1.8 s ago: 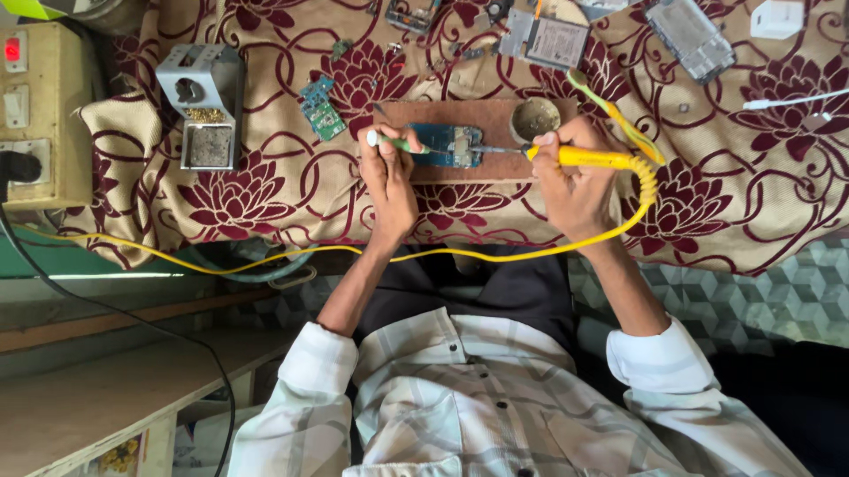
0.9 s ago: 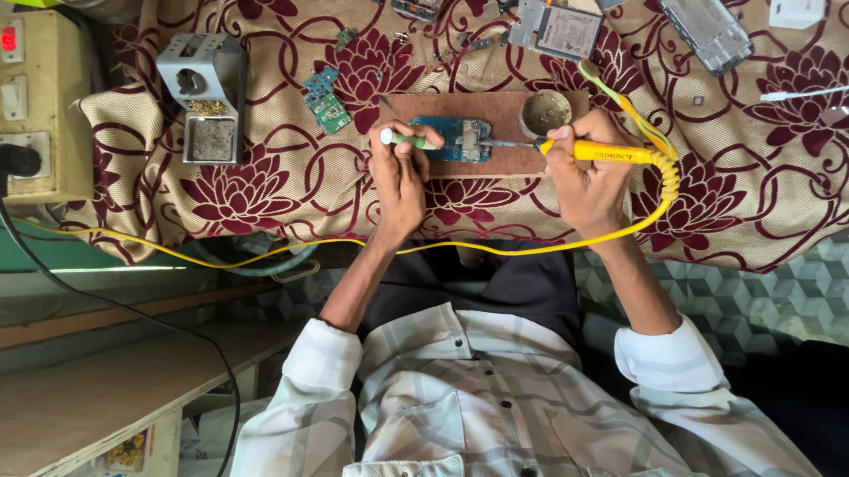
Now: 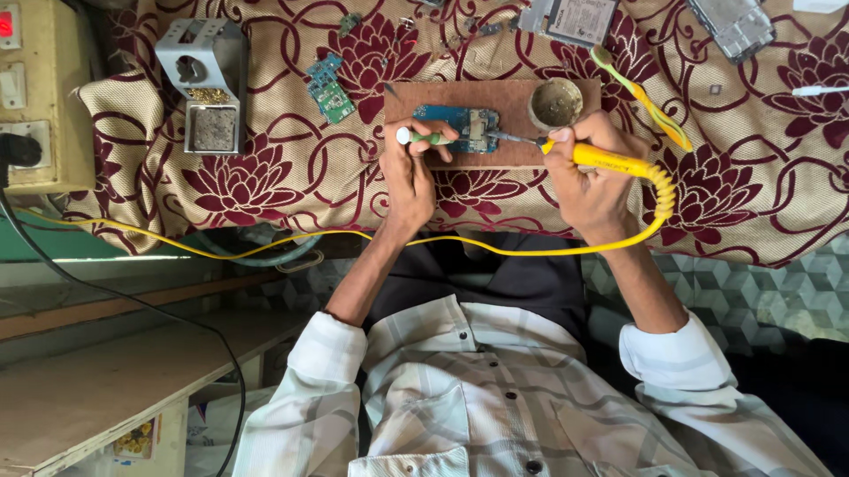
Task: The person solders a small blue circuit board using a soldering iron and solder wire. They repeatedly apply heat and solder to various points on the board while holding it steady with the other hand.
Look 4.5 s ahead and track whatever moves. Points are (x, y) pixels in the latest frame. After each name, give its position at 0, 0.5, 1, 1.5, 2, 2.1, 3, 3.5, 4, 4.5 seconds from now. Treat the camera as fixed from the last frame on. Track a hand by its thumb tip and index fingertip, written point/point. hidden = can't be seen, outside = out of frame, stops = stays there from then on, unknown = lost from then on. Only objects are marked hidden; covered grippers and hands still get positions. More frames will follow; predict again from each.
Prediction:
yellow soldering iron: (574, 152) (545, 171) (588, 146) (600, 138) (591, 143) (589, 143) (583, 139) (599, 135) (590, 177) (608, 168)
green screwdriver with white cap: (424, 136) (435, 146) (440, 153) (430, 138) (437, 134) (430, 135) (423, 126) (423, 125) (441, 123) (447, 134)
left hand: (415, 133)/(423, 130) (437, 155)/(443, 142) (442, 154)/(446, 144) (423, 134)/(432, 133) (423, 133)/(430, 130) (418, 134)/(426, 130) (409, 131)/(419, 124) (408, 129)/(419, 120) (426, 126)/(438, 120) (437, 138)/(445, 124)
right hand: (560, 130)/(569, 144) (529, 152)/(544, 162) (581, 126)/(579, 138) (598, 115)/(592, 128) (583, 120)/(578, 132) (584, 119)/(578, 130) (577, 121)/(572, 132) (605, 112)/(591, 127) (587, 180)/(595, 154) (609, 171)/(615, 146)

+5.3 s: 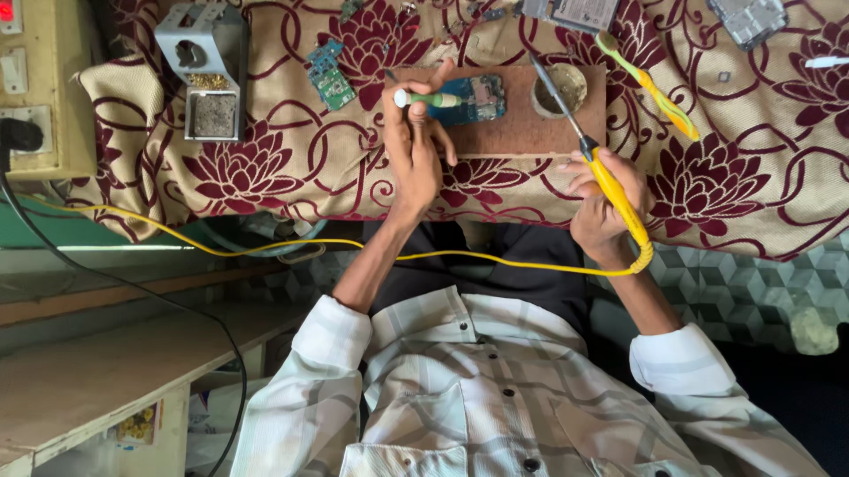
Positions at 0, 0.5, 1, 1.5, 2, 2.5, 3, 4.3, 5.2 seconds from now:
yellow soldering iron: (600, 172) (627, 150) (646, 145) (648, 152) (634, 157) (645, 166) (677, 133) (590, 166) (570, 186)
green screwdriver with white cap: (430, 99) (438, 106) (423, 76) (435, 96) (462, 106) (453, 99) (451, 107) (452, 107) (442, 106)
blue circuit board: (467, 99) (460, 96) (468, 98) (485, 112) (490, 115) (487, 121) (484, 119) (477, 123) (469, 120)
left hand: (411, 103)/(427, 92) (427, 109)/(435, 100) (412, 80)/(423, 62) (414, 91)/(429, 84) (450, 100)/(461, 95) (444, 100)/(451, 90) (440, 107)/(449, 96) (436, 102)/(445, 98) (425, 108)/(432, 95)
right hand: (601, 171)/(608, 144) (627, 169)/(643, 136) (649, 164)/(661, 133) (652, 172)/(657, 139) (634, 174)/(648, 138) (650, 187)/(654, 152) (692, 128)/(677, 125) (591, 153)/(588, 156) (576, 168)/(575, 184)

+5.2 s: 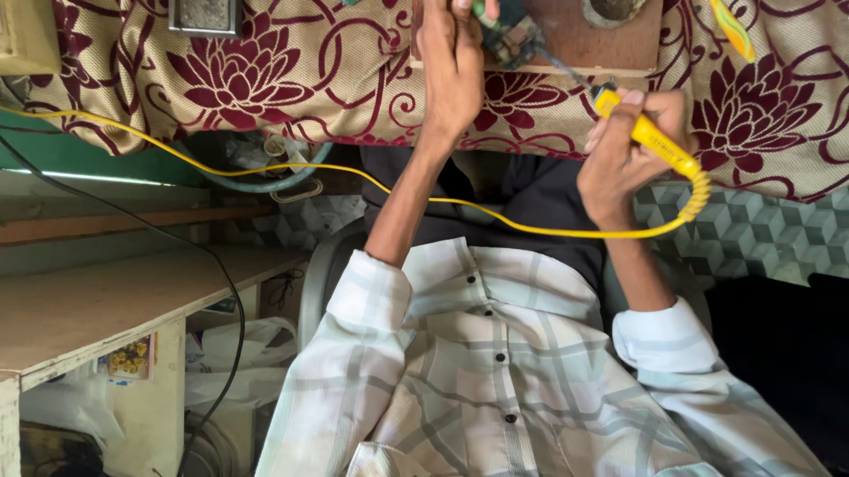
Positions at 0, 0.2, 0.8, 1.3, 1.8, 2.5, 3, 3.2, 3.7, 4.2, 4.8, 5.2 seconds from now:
yellow soldering iron: (622, 115) (597, 127) (678, 63) (661, 50) (650, 20) outside (646, 79) (631, 93) (646, 81) (650, 98) (671, 82) (665, 85)
green screwdriver with white cap: (480, 9) (458, 7) (449, 0) (449, 12) (452, 9) (456, 7) (449, 11) (448, 9) outside (446, 8) stops
blue circuit board: (508, 32) (497, 28) outside stops
left hand: (459, 10)/outside (444, 12)/outside (435, 0)/outside (438, 15)/outside (439, 9)/outside (442, 7)/outside (439, 8)/(450, 0) (438, 6)/outside (439, 3)/outside outside (437, 4)/(447, 4) (436, 6)/(447, 2)
right hand: (634, 91)/(627, 113) (608, 108)/(601, 122) (704, 39)/(679, 53) (681, 18)/(661, 37) outside/(646, 16) outside (648, 50)/(651, 68) (636, 67)/(633, 83) (655, 72)/(651, 87) (643, 95)/(661, 72) (667, 61)/(681, 61) (671, 57)/(664, 64)

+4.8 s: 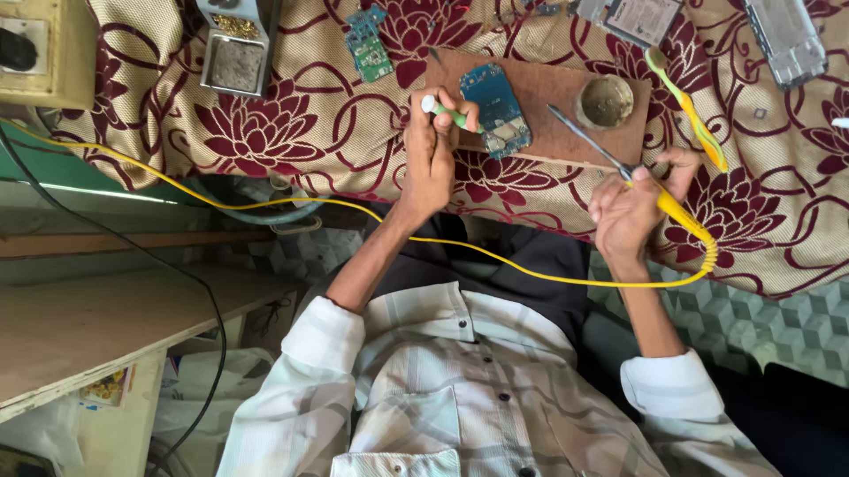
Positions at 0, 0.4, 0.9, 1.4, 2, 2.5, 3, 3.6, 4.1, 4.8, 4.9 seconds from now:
yellow soldering iron: (645, 187) (639, 189) (637, 187) (615, 201) (617, 193) (619, 187) (616, 179) (604, 192) (671, 196) (629, 174) (627, 170)
right hand: (641, 171)/(654, 170) (645, 167)/(639, 169) (635, 168)/(640, 174) (612, 182)/(619, 193) (601, 176)/(612, 184) (599, 172)/(610, 183) (590, 161)/(604, 175) (580, 175)/(601, 184) (693, 210)/(684, 182) (614, 177)/(642, 160) (611, 177)/(634, 157)

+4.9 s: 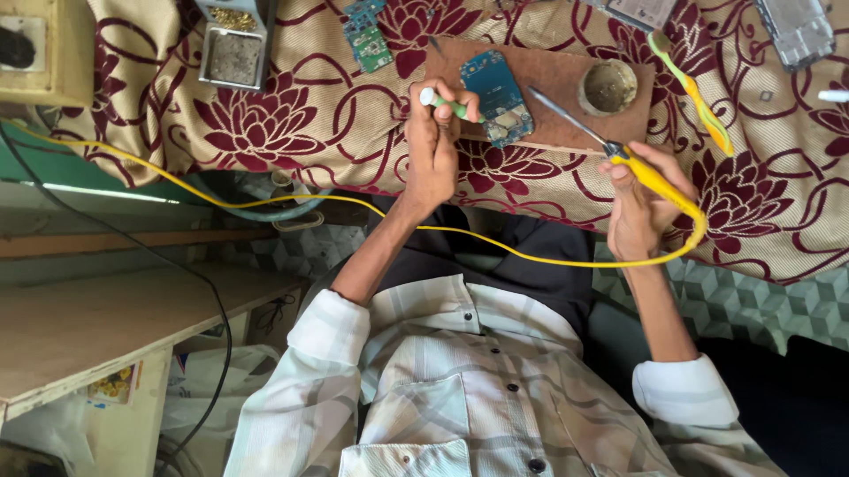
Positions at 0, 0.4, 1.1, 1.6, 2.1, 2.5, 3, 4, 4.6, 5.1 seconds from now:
yellow soldering iron: (629, 163) (645, 156) (637, 164) (636, 175) (622, 193) (619, 191) (621, 187) (610, 192) (722, 147) (721, 134)
right hand: (613, 170)/(636, 150) (657, 151)/(646, 146) (642, 153)/(642, 158) (636, 161)/(639, 168) (623, 172)/(627, 195) (616, 167)/(627, 195) (613, 166)/(630, 188) (593, 166)/(619, 191) (722, 123)/(716, 161) (707, 118)/(710, 149)

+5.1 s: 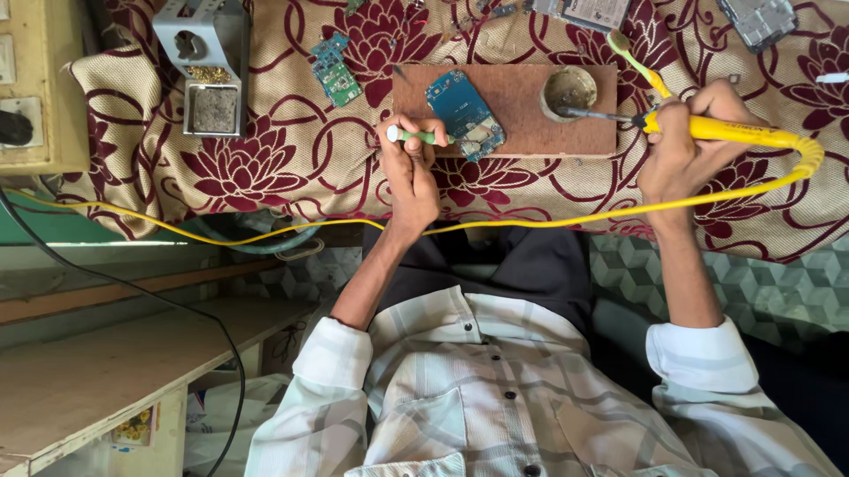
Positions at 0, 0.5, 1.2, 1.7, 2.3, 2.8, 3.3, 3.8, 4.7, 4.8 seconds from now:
yellow soldering iron: (681, 125) (670, 126) (612, 174) (608, 176) (590, 202) (576, 182) (569, 178) (561, 103) (565, 154) (567, 144)
left hand: (410, 135)/(418, 129) (411, 136)/(417, 131) (410, 137)/(417, 134) (410, 136)/(416, 131) (408, 137)/(416, 132) (410, 140)/(415, 134) (415, 146)/(418, 131) (411, 140)/(416, 131) (384, 114)/(402, 109) (382, 103)/(405, 100)
right hand: (666, 111)/(673, 141) (664, 100)/(673, 132) (611, 159)/(615, 172) (607, 158)/(608, 173) (584, 180)/(597, 202) (561, 157)/(591, 180) (555, 156)/(567, 163) (539, 89)/(556, 110) (549, 130)/(564, 146) (549, 128)/(563, 147)

